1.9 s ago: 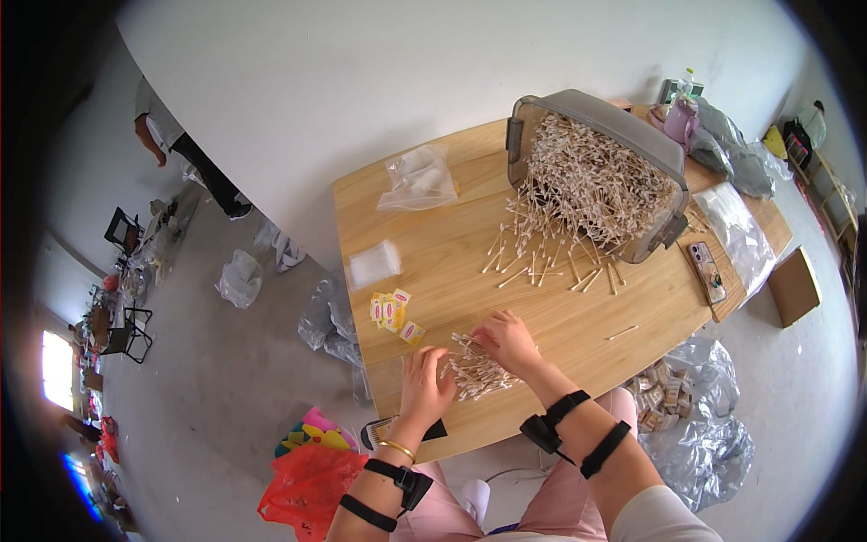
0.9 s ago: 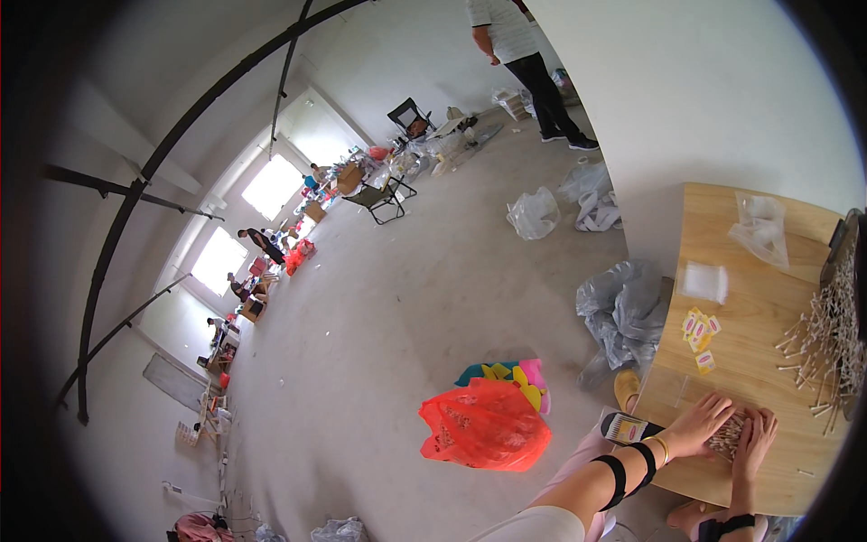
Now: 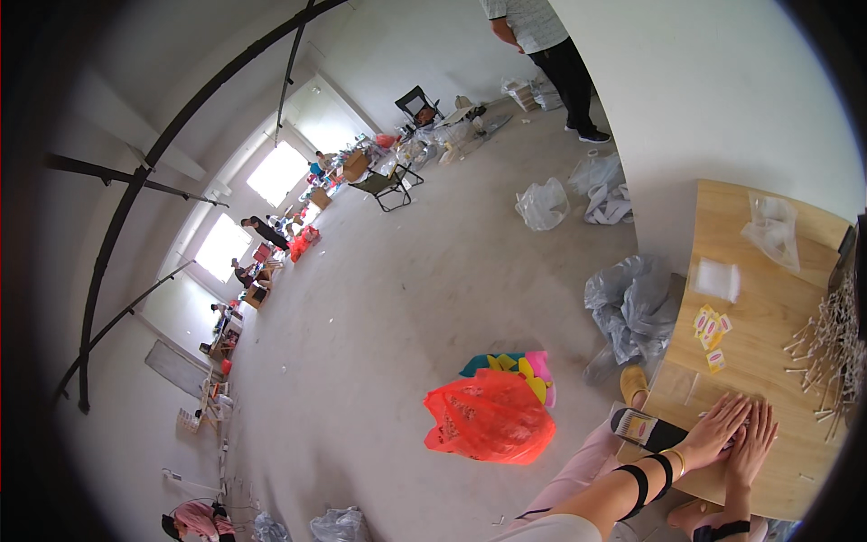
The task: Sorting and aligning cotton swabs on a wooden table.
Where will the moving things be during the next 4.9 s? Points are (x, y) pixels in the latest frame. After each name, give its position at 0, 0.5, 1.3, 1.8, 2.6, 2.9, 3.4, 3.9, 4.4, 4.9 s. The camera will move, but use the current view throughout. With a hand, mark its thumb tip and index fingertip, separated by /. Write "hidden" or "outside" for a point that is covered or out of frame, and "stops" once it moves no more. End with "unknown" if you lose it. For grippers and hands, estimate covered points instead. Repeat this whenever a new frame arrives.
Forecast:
small pile of cotton swabs: (737, 434) (745, 428) (744, 417) stops
left hand: (735, 445)/(748, 402) (741, 438)/(754, 392) (679, 493)/(694, 465) (665, 491)/(677, 468) (670, 475)/(668, 471) (667, 480)/(667, 477) (662, 484)/(665, 477) (648, 488)/(665, 466) (679, 457)/(689, 436) (687, 472)/(713, 431)
right hand: (744, 426)/(758, 407) (752, 418)/(766, 397) (765, 410)/(779, 388) unknown

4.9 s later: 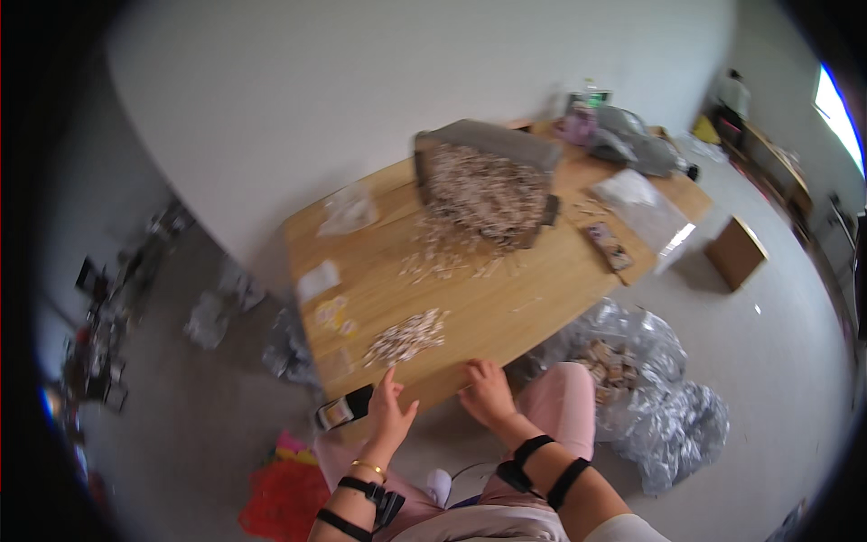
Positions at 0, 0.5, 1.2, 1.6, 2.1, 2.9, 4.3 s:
left hand: (413, 405)/(390, 368) (409, 382)/(375, 342) (422, 368)/(396, 330) (422, 362)/(400, 332) (428, 361)/(402, 325) (413, 366)/(386, 333) (408, 368)/(393, 337)
right hand: (463, 392)/(460, 369) (426, 358)/(421, 321) (433, 356)/(419, 323) (424, 355)/(416, 323) (428, 347)/(423, 317) (418, 340)/(411, 322) (428, 355)/(418, 342)

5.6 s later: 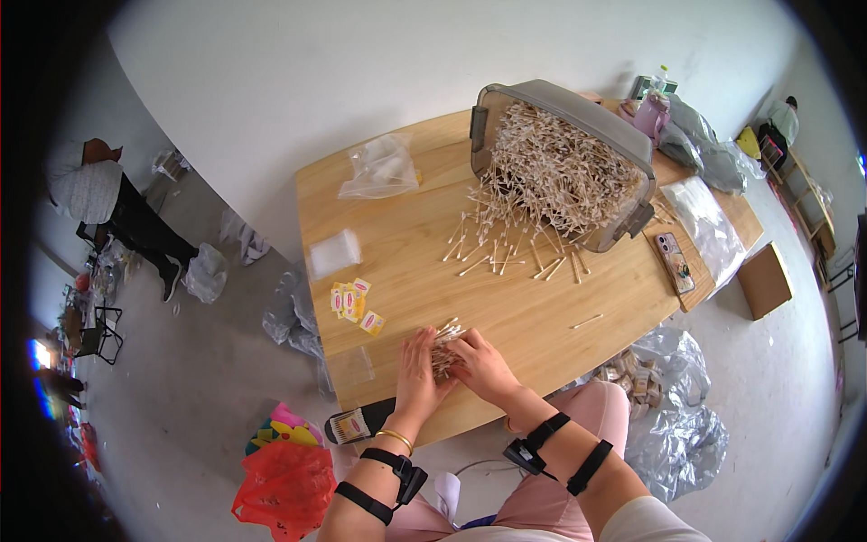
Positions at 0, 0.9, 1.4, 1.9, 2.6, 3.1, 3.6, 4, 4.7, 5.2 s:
left hand: (457, 378)/(431, 330) (457, 365)/(435, 323) (456, 380)/(432, 335) (455, 375)/(443, 336) (474, 395)/(459, 349) (468, 365)/(434, 318) unknown
right hand: (451, 372)/(447, 349) (464, 332)/(459, 320) (444, 333)/(437, 321) (480, 340)/(477, 325) (479, 343)/(475, 326) (478, 342)/(475, 324) (483, 340)/(478, 322) (481, 341)/(477, 322) (483, 343)/(478, 324) (465, 357)/(460, 330)

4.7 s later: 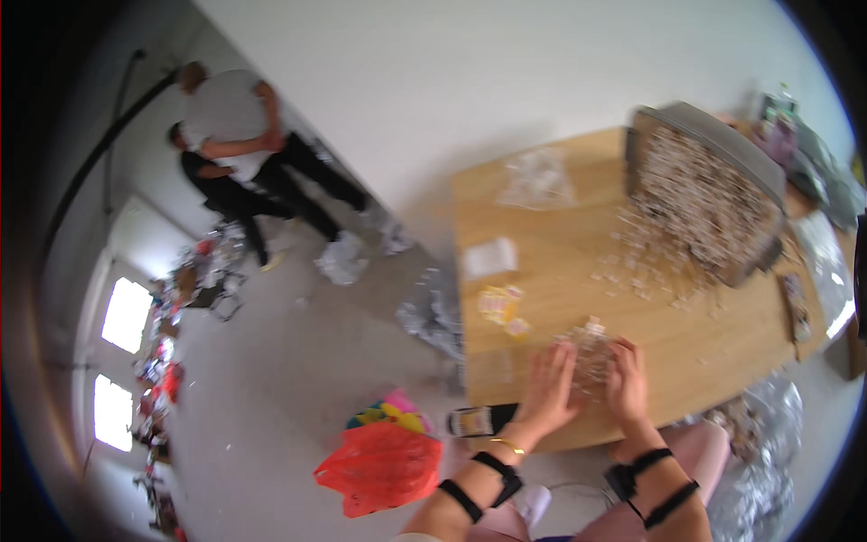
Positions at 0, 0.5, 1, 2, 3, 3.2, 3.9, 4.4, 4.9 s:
small pile of cotton swabs: (587, 360) (586, 366) (591, 363) (587, 367) (577, 362) (579, 355) (568, 356) (572, 356) (583, 362)
left hand: (580, 398)/(571, 346) (588, 388)/(581, 339) (588, 392)/(580, 325) (584, 395)/(576, 346) (578, 386)/(571, 346) (589, 387)/(576, 341) (586, 389)/(569, 343) (598, 414)/(579, 373) (580, 373)/(564, 340)
right hand: (614, 365)/(613, 345) (594, 376)/(595, 349) (616, 364)/(616, 345) (610, 367)/(610, 346) (579, 386)/(585, 361) (588, 383)/(597, 342) (615, 364)/(637, 334) (621, 364)/(641, 332) (628, 364)/(646, 333)

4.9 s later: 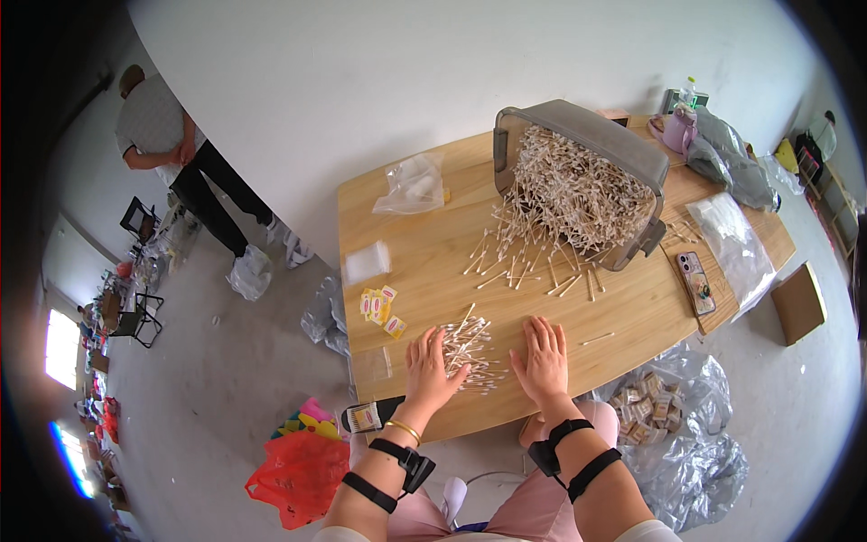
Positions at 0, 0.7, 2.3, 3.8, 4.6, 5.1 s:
small pile of cotton swabs: (466, 352) (471, 357) (466, 342) (463, 348) (459, 341) (456, 337)
left hand: (465, 363)/(444, 333) (474, 331)/(464, 317) (482, 355)/(456, 314) (487, 374)/(456, 327) (492, 380)/(461, 336) (492, 369)/(462, 324)

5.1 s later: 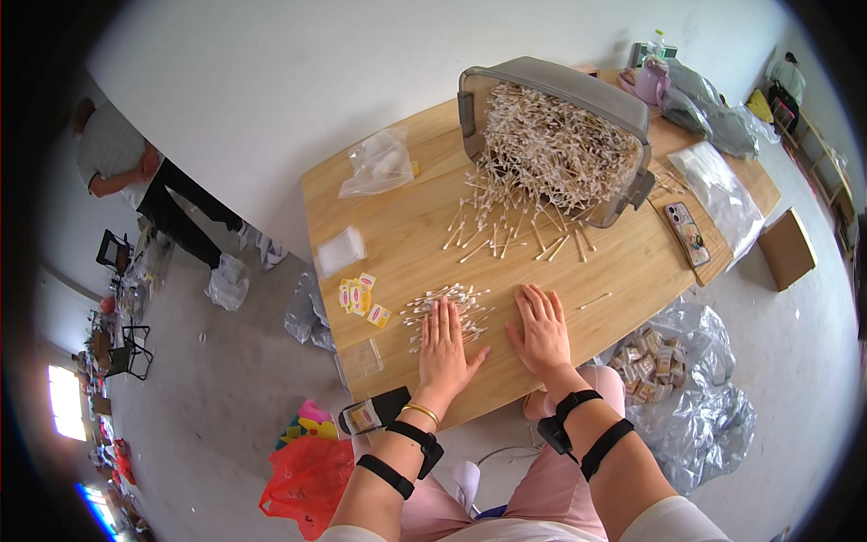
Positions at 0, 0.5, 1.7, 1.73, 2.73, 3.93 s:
left hand: (488, 346)/(450, 302) (492, 373)/(460, 332) (492, 392)/(468, 350) (492, 394)/(469, 352) (475, 375)/(454, 337) (467, 369)/(443, 330)
right hand: (510, 324)/(521, 291) (510, 324)/(521, 290) (510, 324)/(520, 291) (510, 324)/(521, 291) (513, 322)/(521, 291) (482, 358)/(483, 345)

